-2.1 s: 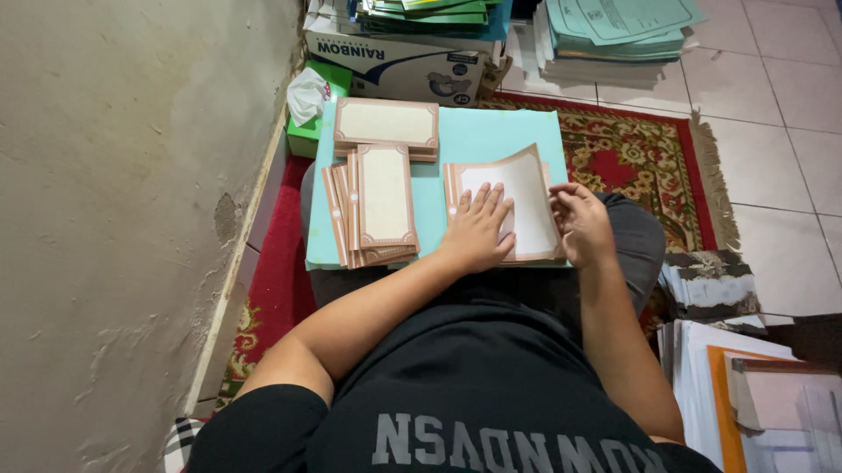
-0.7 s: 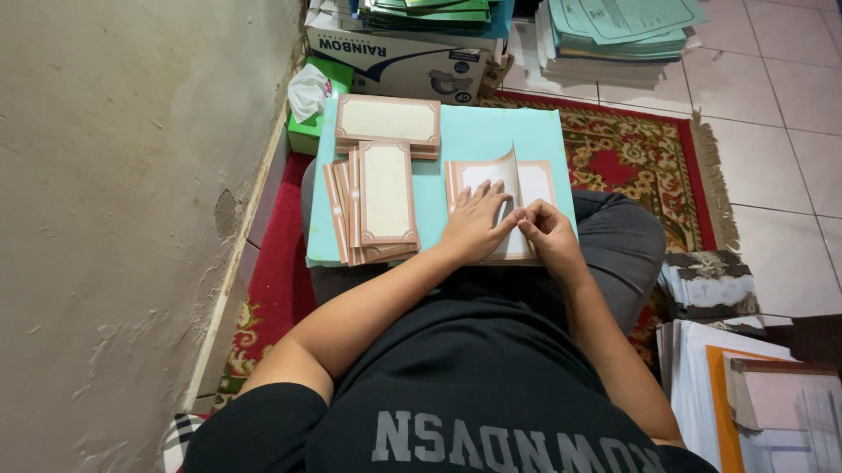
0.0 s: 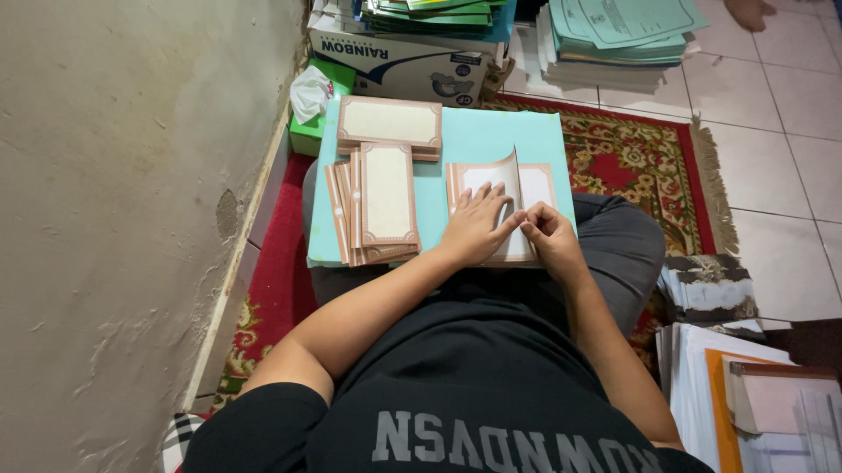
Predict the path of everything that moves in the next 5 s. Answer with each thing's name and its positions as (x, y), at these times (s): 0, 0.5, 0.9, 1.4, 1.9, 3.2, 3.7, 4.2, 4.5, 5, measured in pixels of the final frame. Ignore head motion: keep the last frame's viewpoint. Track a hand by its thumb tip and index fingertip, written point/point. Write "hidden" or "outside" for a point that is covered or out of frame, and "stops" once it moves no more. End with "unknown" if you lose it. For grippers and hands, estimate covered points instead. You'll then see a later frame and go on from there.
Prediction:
left hand: (525, 213)/(511, 204) (525, 213)/(511, 204) (526, 213)/(511, 204) (524, 213)/(512, 205) (514, 211)/(508, 207) (512, 258)/(510, 213) (512, 260)/(508, 215) (513, 253)/(509, 216) (496, 202)/(506, 198) (495, 180)/(488, 156)
right hand: (520, 219)/(532, 225) (521, 219)/(533, 225) (521, 219)/(532, 225) (521, 218)/(533, 223) (562, 212)/(573, 201) (529, 249)/(520, 223) (554, 216)/(539, 212) (556, 217)/(514, 205) (497, 256)/(505, 217) (474, 274)/(475, 241)

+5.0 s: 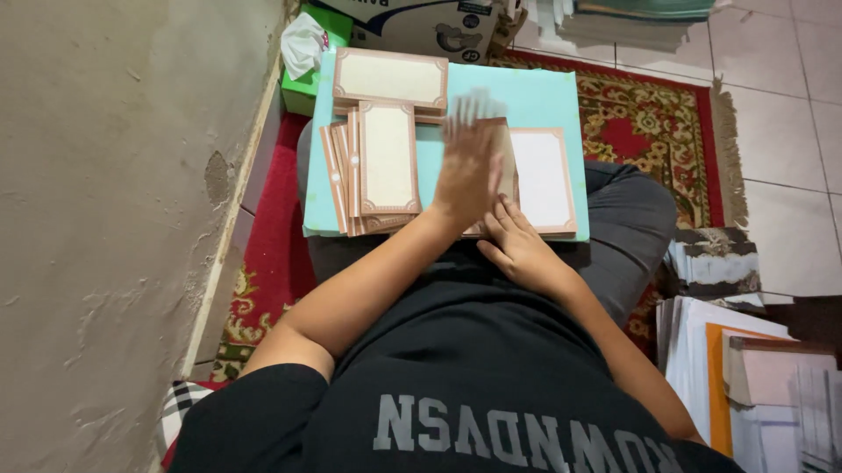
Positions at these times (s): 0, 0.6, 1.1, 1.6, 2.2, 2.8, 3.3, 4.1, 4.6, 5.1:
left hand: (503, 147)/(496, 120) (508, 171)/(515, 140) (506, 167)/(503, 138) stops
right hand: (476, 248)/(479, 213) (518, 224)/(508, 186) (522, 219)/(517, 179) (519, 188)/(514, 155) (514, 165)/(519, 127) (515, 180)/(513, 150) (518, 232)/(518, 203) (513, 190)/(510, 164) (518, 207)/(511, 180) (521, 210)/(513, 177)

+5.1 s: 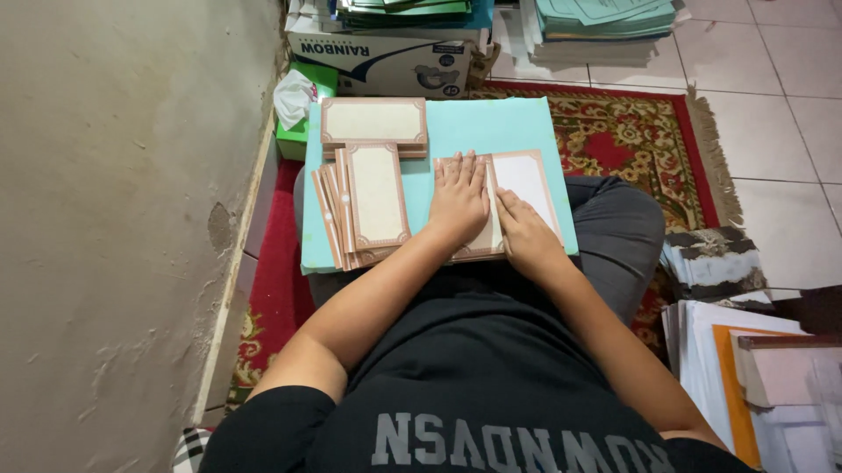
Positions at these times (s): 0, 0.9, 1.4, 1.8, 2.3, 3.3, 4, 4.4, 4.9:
right hand: (507, 228)/(496, 197) (497, 202)/(483, 169) (504, 219)/(490, 183) (498, 192)/(502, 156) (506, 237)/(497, 200) (498, 194)/(490, 160) (504, 215)/(487, 180) (511, 246)/(493, 206) (508, 226)/(497, 187)

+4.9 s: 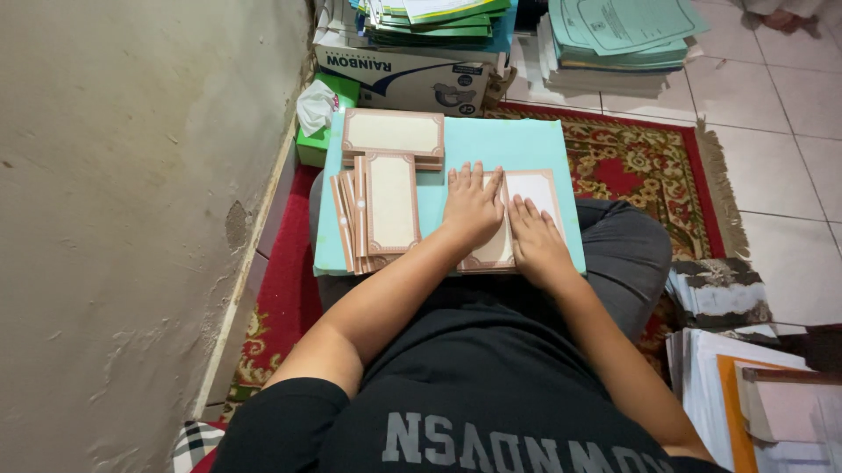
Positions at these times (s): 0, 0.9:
right hand: (518, 242)/(509, 204) (513, 224)/(505, 188)

